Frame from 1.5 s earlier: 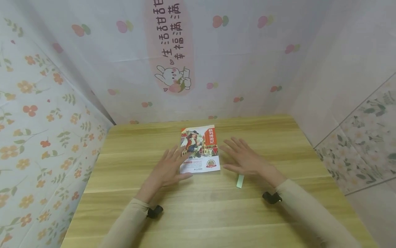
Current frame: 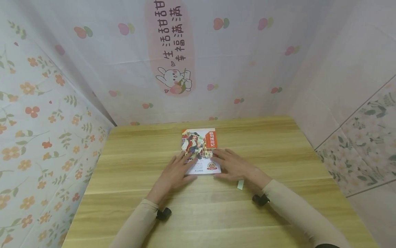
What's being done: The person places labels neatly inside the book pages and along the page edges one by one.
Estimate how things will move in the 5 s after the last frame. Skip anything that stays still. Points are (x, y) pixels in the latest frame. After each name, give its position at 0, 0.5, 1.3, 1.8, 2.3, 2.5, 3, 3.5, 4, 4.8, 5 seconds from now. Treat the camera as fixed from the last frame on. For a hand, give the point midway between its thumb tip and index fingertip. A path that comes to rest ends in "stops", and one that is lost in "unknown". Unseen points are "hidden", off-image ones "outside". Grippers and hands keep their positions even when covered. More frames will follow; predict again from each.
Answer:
left hand: (199, 167) (199, 167) (201, 168) (205, 168) (204, 168) (204, 167) (202, 165) (201, 163) (199, 159) (189, 156) (185, 156)
right hand: (214, 168) (214, 167) (216, 168) (219, 169) (219, 168) (219, 167) (222, 158) (219, 164) stops

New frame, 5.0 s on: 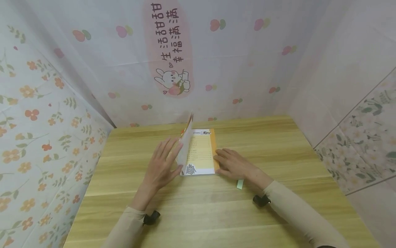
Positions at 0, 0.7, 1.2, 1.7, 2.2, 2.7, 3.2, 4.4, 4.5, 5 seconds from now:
paperback book with colorful illustrated cover: (197, 151) (186, 151) stops
left hand: (184, 156) (174, 167) (184, 169) (190, 162) unknown
right hand: (218, 165) (217, 165) (217, 165) (217, 165) (217, 165) (218, 164) (227, 167) (240, 178) stops

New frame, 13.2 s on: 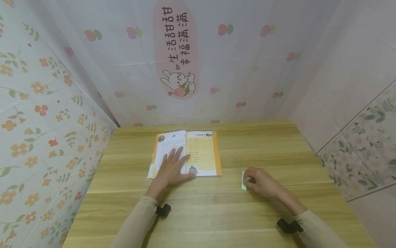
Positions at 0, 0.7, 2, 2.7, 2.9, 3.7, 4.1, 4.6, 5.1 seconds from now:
light green sticky label strip: (246, 180) (245, 179) (245, 179) (246, 179) (245, 179) (242, 172) (240, 165) (239, 155) (237, 150)
right hand: (247, 184) (247, 183) (247, 182) (246, 184) (245, 181) (242, 174) (239, 167) (238, 157) (236, 151)

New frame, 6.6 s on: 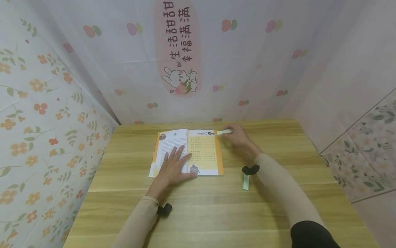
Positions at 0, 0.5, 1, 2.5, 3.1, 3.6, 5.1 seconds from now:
light green sticky label strip: (225, 132) (223, 129) (221, 130) (219, 130) (217, 130) stops
right hand: (224, 133) (224, 131) (221, 131) (220, 131) (220, 131) (219, 131) (217, 128)

